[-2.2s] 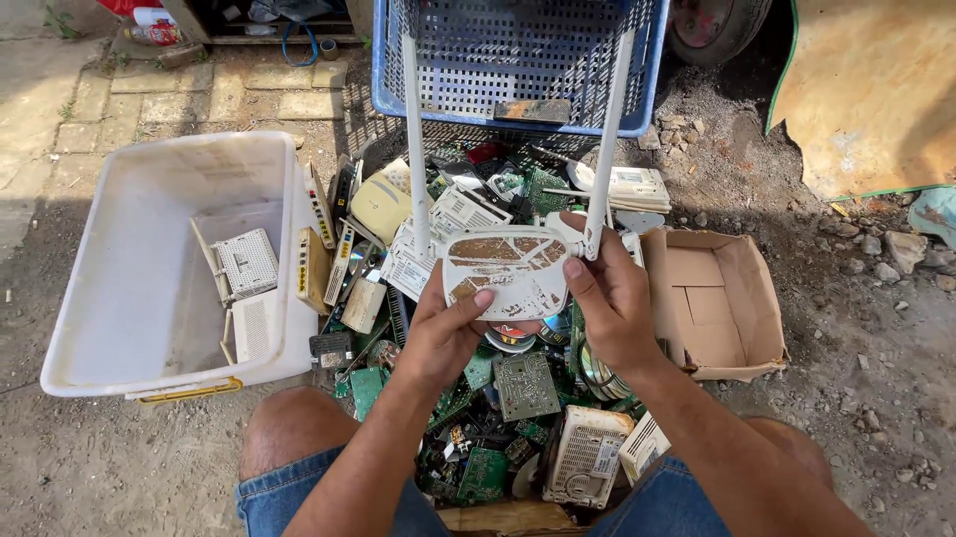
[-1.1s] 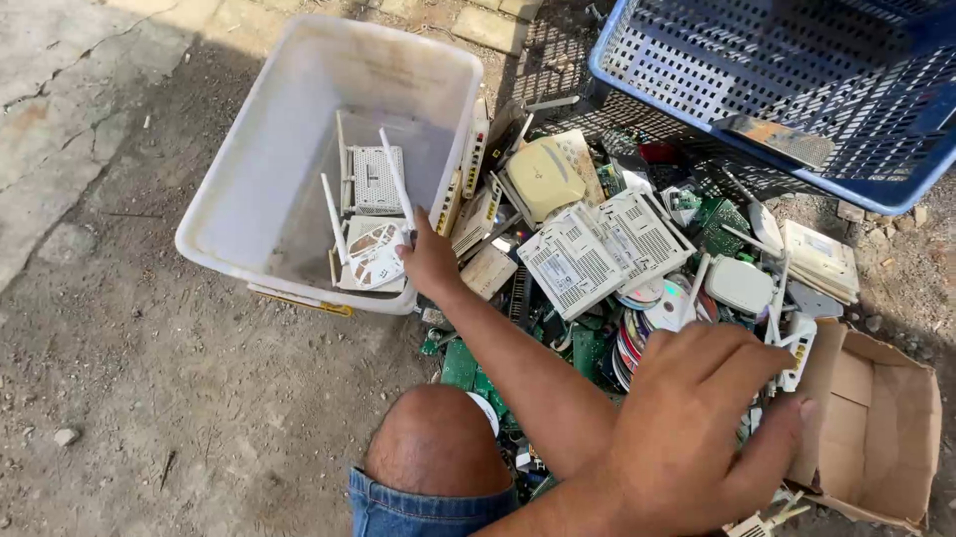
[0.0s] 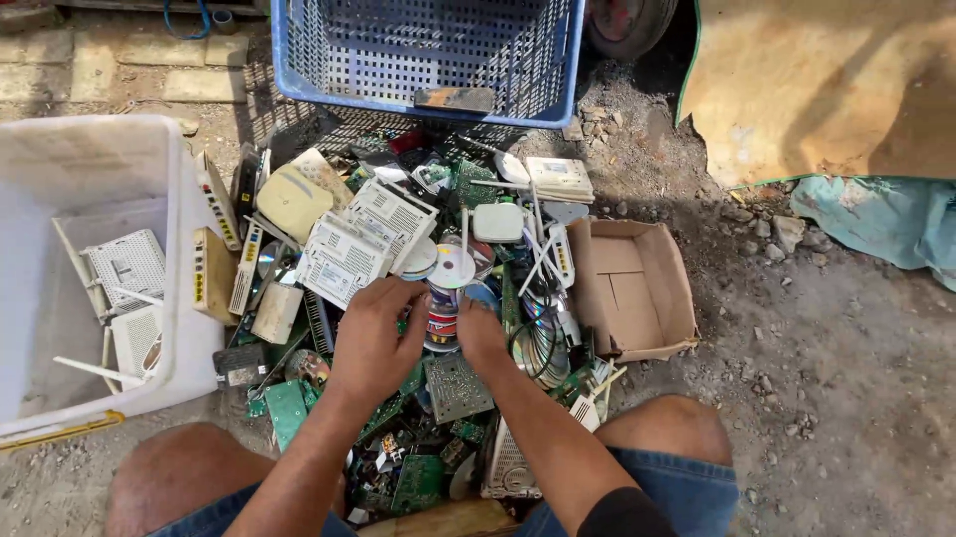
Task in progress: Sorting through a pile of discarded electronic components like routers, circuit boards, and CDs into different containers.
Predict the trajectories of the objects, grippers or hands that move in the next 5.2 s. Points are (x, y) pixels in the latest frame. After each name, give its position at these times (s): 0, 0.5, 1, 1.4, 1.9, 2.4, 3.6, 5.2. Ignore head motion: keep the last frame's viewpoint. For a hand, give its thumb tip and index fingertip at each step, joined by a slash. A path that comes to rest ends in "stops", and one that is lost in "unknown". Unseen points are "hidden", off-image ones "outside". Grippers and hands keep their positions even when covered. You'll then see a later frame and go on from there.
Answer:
black ASUS H61 Series disc: hidden (418, 292) (429, 295) (451, 293) (452, 294) (452, 293) (549, 211) (632, 313)
left hand: (426, 289)/(431, 289) (389, 272)/(379, 267) (393, 285)/(387, 250) (409, 295)/(410, 246) (417, 298)/(415, 239) (418, 298)/(416, 238) (405, 291)/(418, 273) (295, 449)/(306, 437)
right hand: (466, 320)/(466, 296) (436, 269)/(441, 262) (497, 299)/(489, 295) (500, 284)/(497, 262) (505, 279)/(501, 262) (504, 278)/(501, 267) (599, 223)/(608, 196) (642, 325)/(648, 310)

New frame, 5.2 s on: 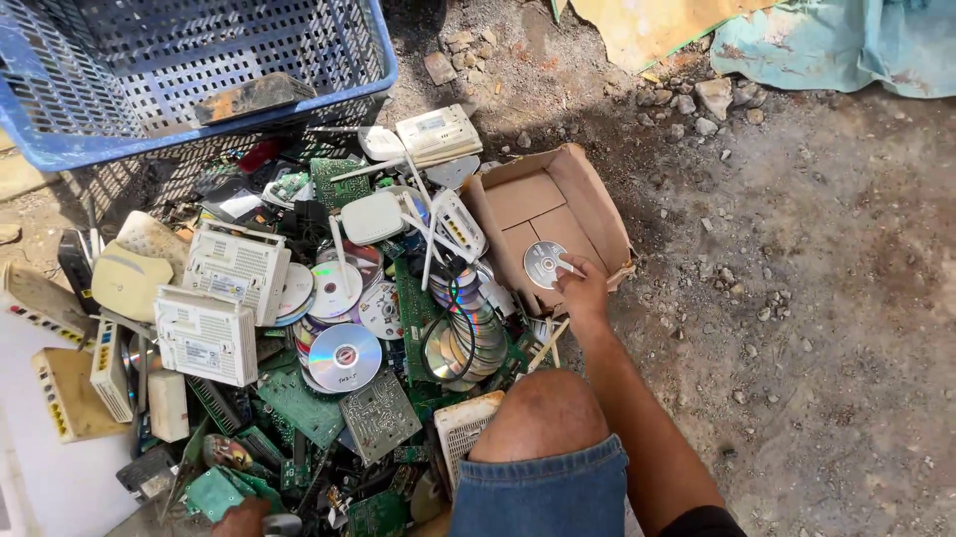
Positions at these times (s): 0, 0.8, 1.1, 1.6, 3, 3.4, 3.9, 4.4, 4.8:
white CD-R with orange logo: hidden (277, 403) (239, 375) (160, 350) (463, 217) (542, 241) (541, 260) (528, 265) (528, 265)
left hand: (253, 526)/(266, 506) (232, 405)/(241, 397) (185, 388)/(199, 363) (145, 406)/(148, 366) (268, 366)/(281, 352) (308, 392)/(312, 382) (304, 397)/(306, 388) (246, 349)/(257, 334) (135, 356)/(151, 336)
right hand: (559, 275)/(561, 255) (316, 394)/(315, 372) (288, 377)/(288, 348) (203, 346)/(206, 331) (495, 233)/(505, 204) (558, 252)/(571, 237) (553, 272)/(568, 257) (366, 324)/(347, 292) (341, 400)/(308, 338)

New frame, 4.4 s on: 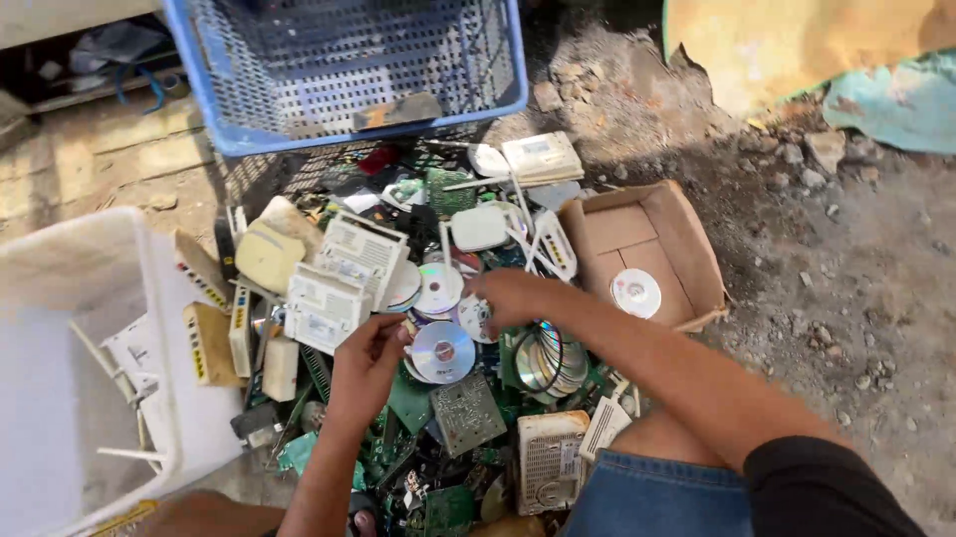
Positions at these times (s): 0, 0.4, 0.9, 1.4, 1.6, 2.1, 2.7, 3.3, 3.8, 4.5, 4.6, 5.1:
blue DVD with handwriting: (442, 352) (434, 353) (426, 321) (370, 332) (379, 330) (394, 292) (392, 291) (392, 298) (391, 299) (489, 231) (551, 217) (645, 278)
left hand: (399, 333)/(405, 321) (330, 324)/(340, 309) (340, 318)/(344, 310) (324, 326)/(326, 295) (336, 332)/(328, 289) (360, 333)/(348, 293) (349, 326)/(335, 286) (340, 324)/(335, 287) (336, 323)/(333, 284) (338, 321)/(360, 307) (355, 326)/(372, 313) (384, 363)/(391, 354)
right hand: (484, 327)/(469, 295) (445, 393)/(423, 331) (448, 340)/(438, 332) (434, 337)/(406, 340) (432, 333)/(421, 318) (431, 321)/(452, 312) (426, 325)/(445, 321) (431, 320)/(452, 287) (431, 324)/(439, 302) (533, 270)/(546, 249) (587, 256)/(602, 237) (658, 290)/(667, 287)

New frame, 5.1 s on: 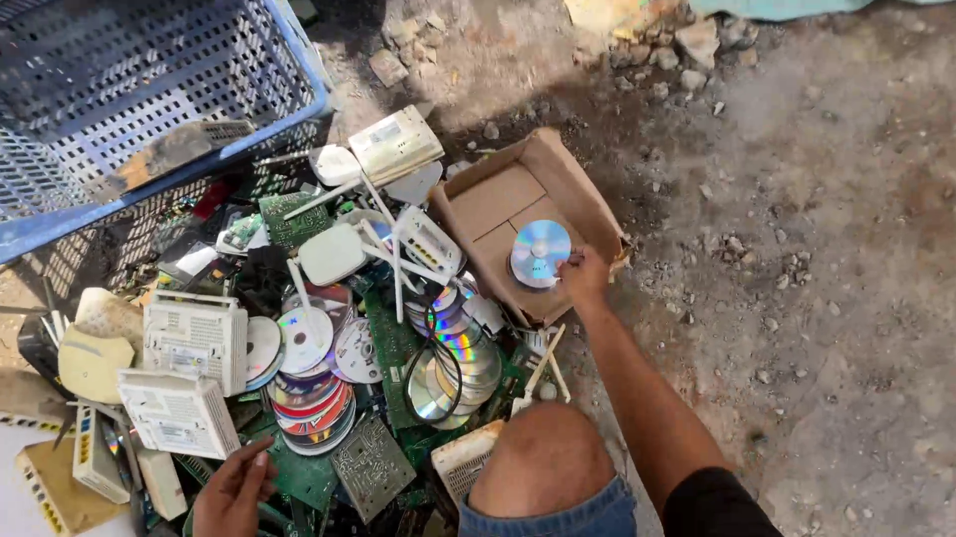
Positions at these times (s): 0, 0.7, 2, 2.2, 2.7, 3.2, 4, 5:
blue DVD with handwriting: (541, 251) (518, 272) stops
white Max-Pro DVD: (303, 337) (303, 337) (291, 396) (208, 439) (115, 509) (159, 458) (152, 462) (141, 458)
left hand: (261, 456)/(271, 439) (192, 463)/(212, 438) outside outside/(86, 478) outside/(90, 501) (149, 533)/(147, 513) outside/(133, 526) outside/(64, 512)
right hand: (558, 259)/(567, 253) (473, 231)/(485, 209) (304, 415)/(284, 397) (192, 444)/(192, 396) (192, 518)/(181, 437) (231, 454)/(231, 428) (227, 454)/(223, 437) (216, 461)/(213, 450)

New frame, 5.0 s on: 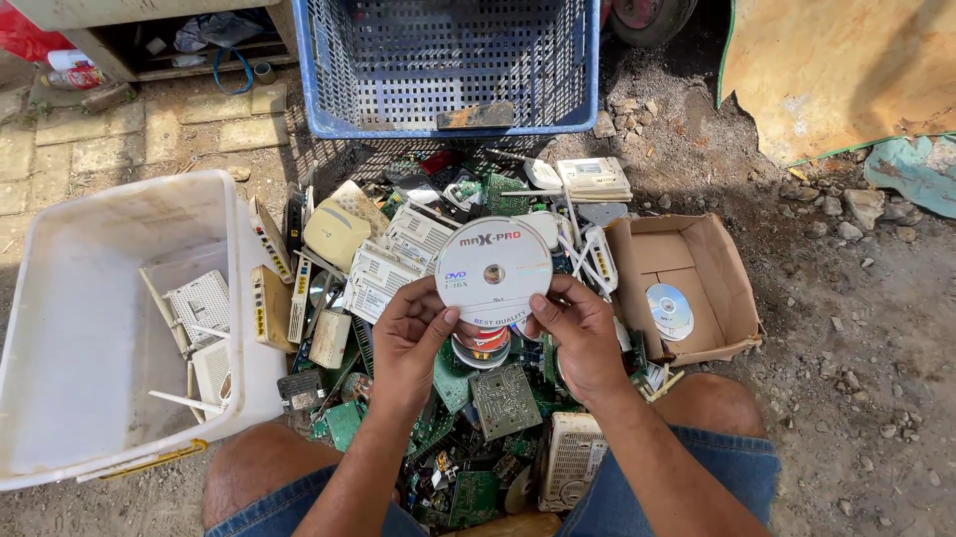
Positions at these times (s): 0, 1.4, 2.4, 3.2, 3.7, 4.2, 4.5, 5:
white Max-Pro DVD: (494, 273) (540, 255) (667, 301) stops
gray-blue BlackBerry disc: hidden hidden hidden hidden hidden (458, 334) (455, 282) (456, 294)
left hand: (453, 311)/(445, 281) (455, 316)/(474, 308) (454, 430)/(452, 416) (454, 312)/(458, 304) (388, 273)/(401, 271) (391, 270)/(405, 273) (416, 271)/(403, 270) (434, 290)/(419, 242)
right hand: (534, 297)/(530, 291) (590, 279)/(583, 276) (674, 316)/(670, 317) (562, 239)/(556, 226) (472, 371)/(466, 337) (486, 325)/(479, 303) (493, 293)/(487, 291) (510, 291)/(509, 257)

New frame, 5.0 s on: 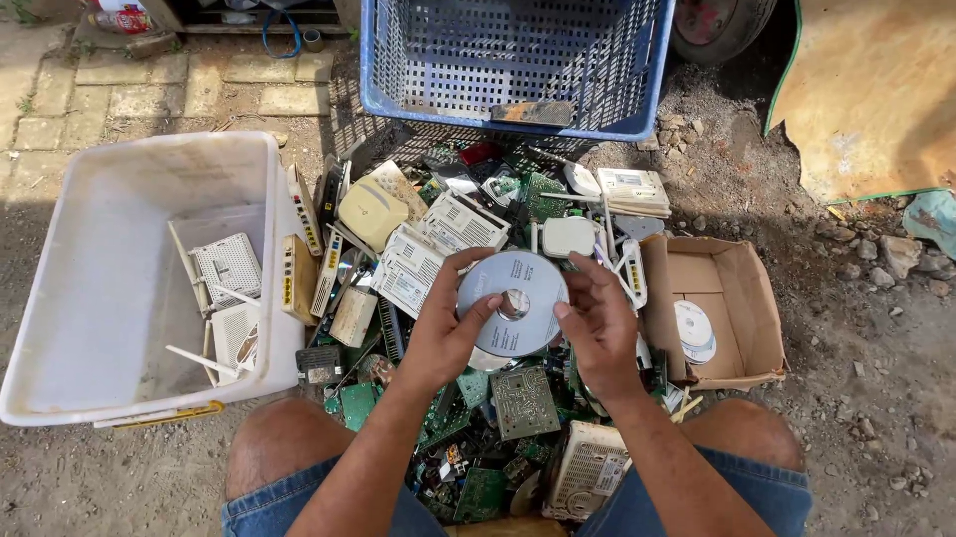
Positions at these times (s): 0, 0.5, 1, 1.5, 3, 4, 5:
gray-blue BlackBerry disc: (512, 303) (536, 270) (535, 263) (553, 316) (798, 298) (693, 328) (693, 328)
shiny silver disc: (487, 357) (487, 357) (487, 357) (487, 357) (487, 357) (487, 357) (486, 319)
left hand: (492, 295)/(483, 245) (503, 301)/(496, 265) (492, 297)/(486, 251) (502, 304)/(511, 285) (472, 339)/(475, 339) (489, 324)/(492, 316) (449, 267)/(451, 266)
right hand: (567, 306)/(571, 271) (557, 306)/(591, 276) (561, 302)/(574, 268) (581, 296)/(585, 299) (792, 334)/(807, 317) (698, 287)/(710, 274) (501, 318)/(503, 305)

